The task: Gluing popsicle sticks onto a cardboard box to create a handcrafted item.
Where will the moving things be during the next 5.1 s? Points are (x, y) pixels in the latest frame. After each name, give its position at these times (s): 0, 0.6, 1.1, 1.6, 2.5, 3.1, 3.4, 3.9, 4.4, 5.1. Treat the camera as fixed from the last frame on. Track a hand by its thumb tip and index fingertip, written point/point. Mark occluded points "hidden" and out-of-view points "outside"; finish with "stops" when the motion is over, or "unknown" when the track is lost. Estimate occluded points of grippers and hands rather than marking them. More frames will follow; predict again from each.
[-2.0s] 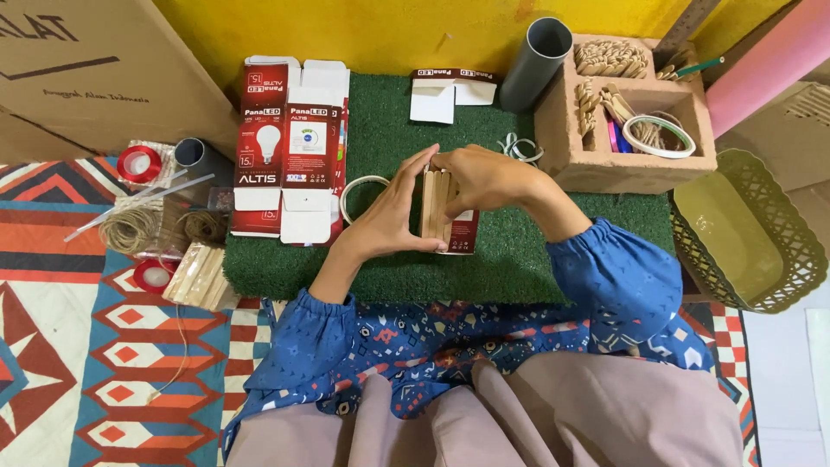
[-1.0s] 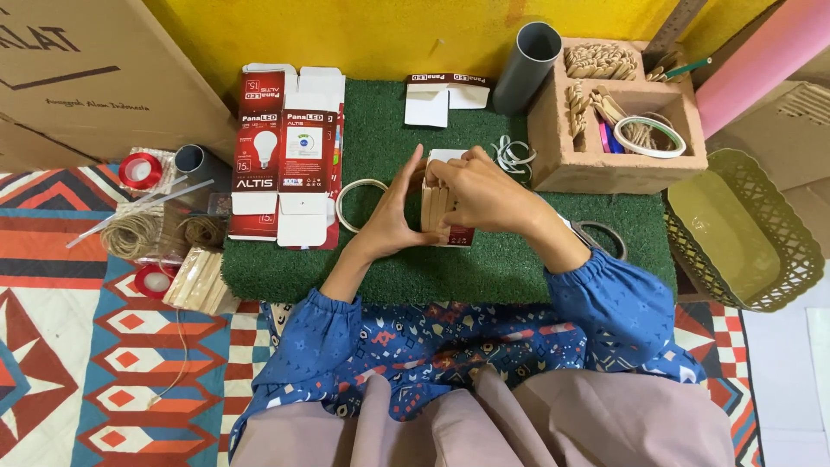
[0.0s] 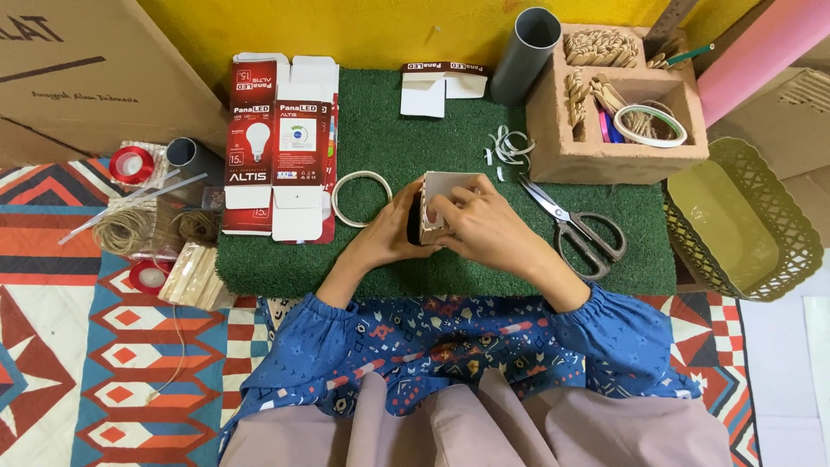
left hand: (437, 255)/(425, 180) (446, 218)/(425, 183) (447, 223)/(424, 187) (444, 238)/(421, 184) (442, 249)/(435, 181) (429, 262)/(414, 161) (431, 252)/(426, 175) (430, 254)/(426, 186) (422, 256)/(415, 174) (431, 249)/(421, 188)
right hand: (444, 239)/(440, 213) (444, 229)/(459, 207) (439, 235)/(447, 214) (462, 241)/(466, 211) (452, 244)/(476, 171) (461, 253)/(482, 167) (465, 248)/(471, 181) (466, 247)/(471, 186) (464, 250)/(475, 175) (475, 225)/(490, 167)

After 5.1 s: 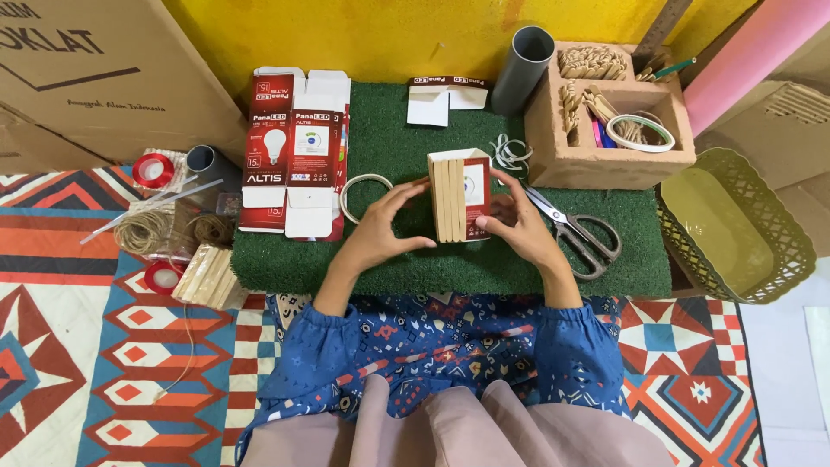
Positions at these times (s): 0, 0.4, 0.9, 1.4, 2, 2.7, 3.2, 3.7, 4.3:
white tape roll: (368, 200) (368, 200) (368, 200) (368, 200) (378, 203) (391, 215) (461, 173) (558, 151) (524, 262)
left hand: (434, 245)/(425, 189) (465, 237)/(432, 180) (457, 231)/(435, 180) (444, 223)/(419, 174) (391, 231)/(379, 174) (400, 222)/(396, 179) (472, 190)/(470, 135) (561, 169)/(560, 121) (538, 274)/(516, 233)
right hand: (476, 224)/(490, 170) (473, 215)/(484, 182) (472, 215)/(481, 185) (481, 197)/(486, 184) (509, 212)/(517, 194) (594, 131)/(593, 128) (589, 112)/(596, 104) (637, 92)/(644, 92) (549, 221)/(550, 216)

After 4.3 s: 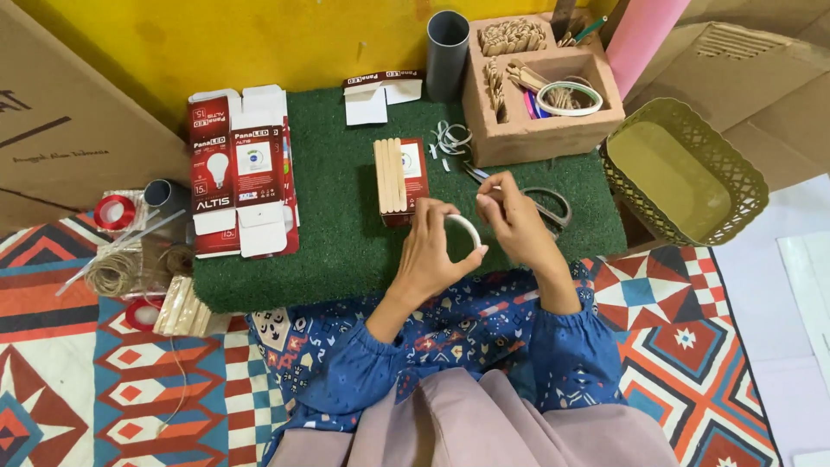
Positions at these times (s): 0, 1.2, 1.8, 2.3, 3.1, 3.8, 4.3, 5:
white tape roll: (458, 240) (418, 233) (405, 237) (399, 225) (407, 222) (414, 220) (418, 232) (413, 228)
scissors with gray handles: (529, 201) (529, 201) (529, 201) (529, 201) (509, 199) (495, 256) (473, 258) (469, 257)
left hand: (481, 250)/(455, 214) (443, 234)/(410, 229) (425, 234)/(418, 236) (407, 226)/(406, 229) (417, 220)/(417, 222) (423, 217)/(426, 218) (427, 224)/(431, 227) (422, 228)/(427, 228)
right hand: (482, 197)/(482, 192) (450, 227)/(448, 237) (449, 225)/(445, 228) (461, 206)/(432, 200) (506, 208)/(516, 194) (511, 285)/(505, 266) (474, 284)/(479, 268) (472, 280)/(477, 266)

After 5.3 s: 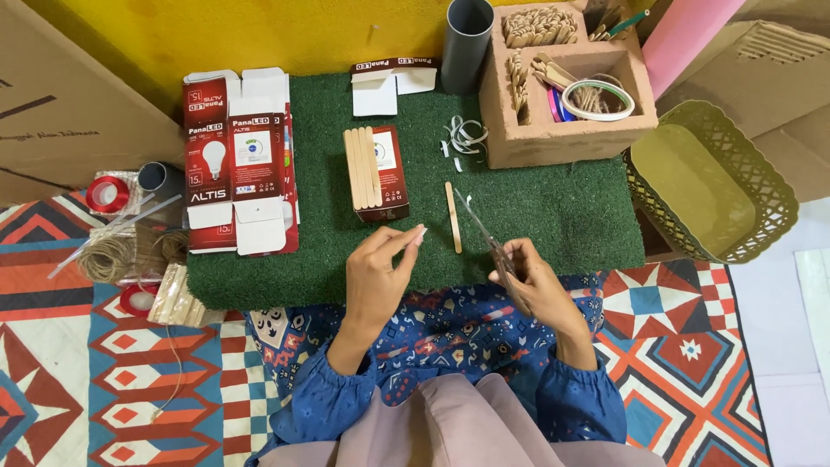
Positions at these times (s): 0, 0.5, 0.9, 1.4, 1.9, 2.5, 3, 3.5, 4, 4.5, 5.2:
white tape roll: (406, 243) (303, 222) (321, 214) stops
scissors with gray handles: (497, 249) (500, 239) (497, 235) (491, 246) (499, 242) (523, 198) stops
small white tape strip: (468, 200) (473, 191) (468, 190) (459, 204) (458, 192) (434, 216) (452, 223) (450, 224) (458, 213) (450, 221) (450, 223)
left hand: (415, 241)/(423, 228) (314, 219)/(315, 210) (347, 224)/(349, 219) (437, 199)/(426, 196) (464, 187)/(454, 194) (430, 217)/(444, 205) (444, 223)/(458, 215) (443, 224)/(457, 214) (449, 236)/(446, 205) (452, 245)/(438, 204) (455, 243)/(448, 219)
right hand: (492, 277)/(502, 258) (493, 269)/(509, 249) (495, 261)/(512, 237) (496, 276)/(513, 242) (502, 273)/(520, 238) (529, 220)/(540, 195) (460, 215)/(456, 207) (458, 215)/(456, 215) (465, 207)/(465, 205) (458, 211)/(455, 199) (456, 212)/(455, 195)

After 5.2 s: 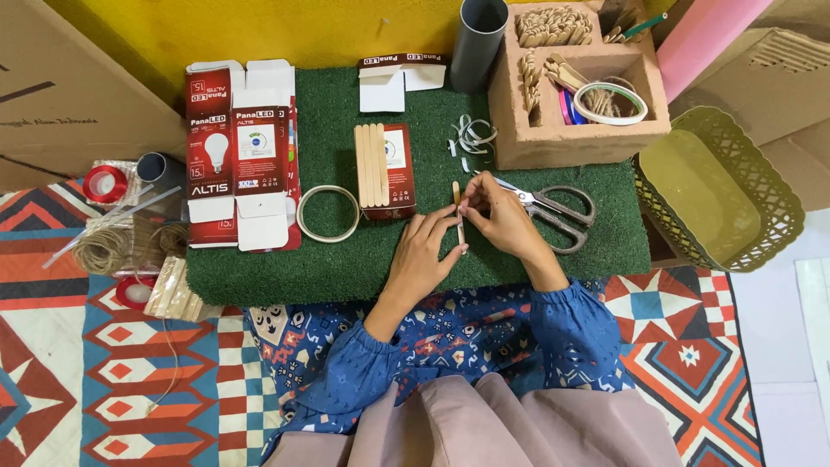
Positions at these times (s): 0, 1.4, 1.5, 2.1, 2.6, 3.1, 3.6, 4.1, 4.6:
wooden popsicle stick: (459, 217) (458, 215) (458, 215) (458, 215) (460, 217) (454, 210) (452, 210) (459, 207) (473, 200)
left hand: (465, 245)/(459, 221) (466, 244)/(459, 230) (466, 244)/(458, 230) (466, 244)/(458, 231) (472, 251)/(462, 227) (460, 240)/(455, 219) (456, 234)/(444, 228) (457, 231)/(451, 228) (460, 227)/(464, 221)
right hand: (467, 214)/(466, 196) (465, 215)/(466, 191) (465, 214)/(466, 189) (463, 209)/(472, 188) (459, 201)/(471, 191) (461, 211)/(452, 197) (468, 210)/(462, 200) (468, 197)/(468, 183) (466, 214)/(469, 207)

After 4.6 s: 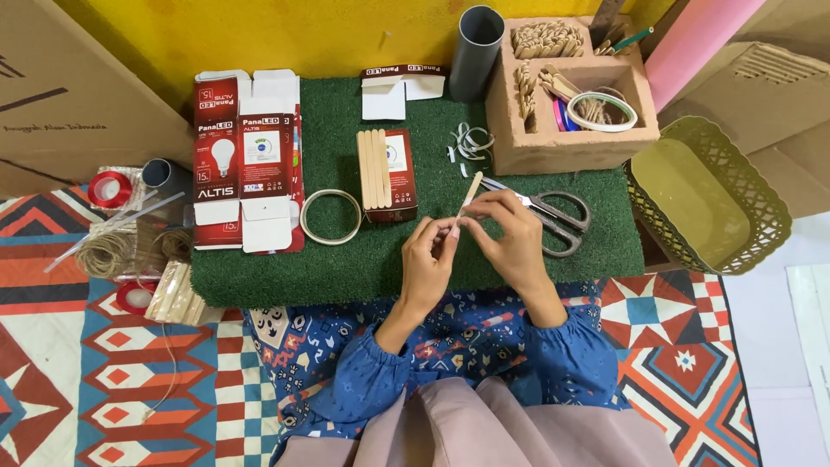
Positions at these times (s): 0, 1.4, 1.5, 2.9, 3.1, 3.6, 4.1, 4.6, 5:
wooden popsicle stick: (468, 200) (465, 207) (465, 207) (461, 209) (460, 209) (463, 209) (462, 209) (451, 214) (431, 212)
small white tape strip: (462, 214) hidden hidden (456, 219) (455, 219) (458, 218) (456, 220) (462, 214) (466, 189)
left hand: (456, 229)/(460, 223) (451, 242)/(457, 237) (452, 241)/(457, 238) (446, 242)/(450, 228) (446, 242)/(450, 226) (447, 242)/(451, 228) (447, 242)/(450, 228) (438, 242)/(441, 234) (422, 243)/(426, 233)
right hand: (462, 216)/(465, 209) (463, 226)/(453, 226) (462, 229)/(455, 228) (454, 233)/(458, 231) (455, 234)/(456, 234) (458, 232)/(459, 236) (456, 232)/(455, 235) (481, 212)/(478, 214) (483, 187)/(472, 177)

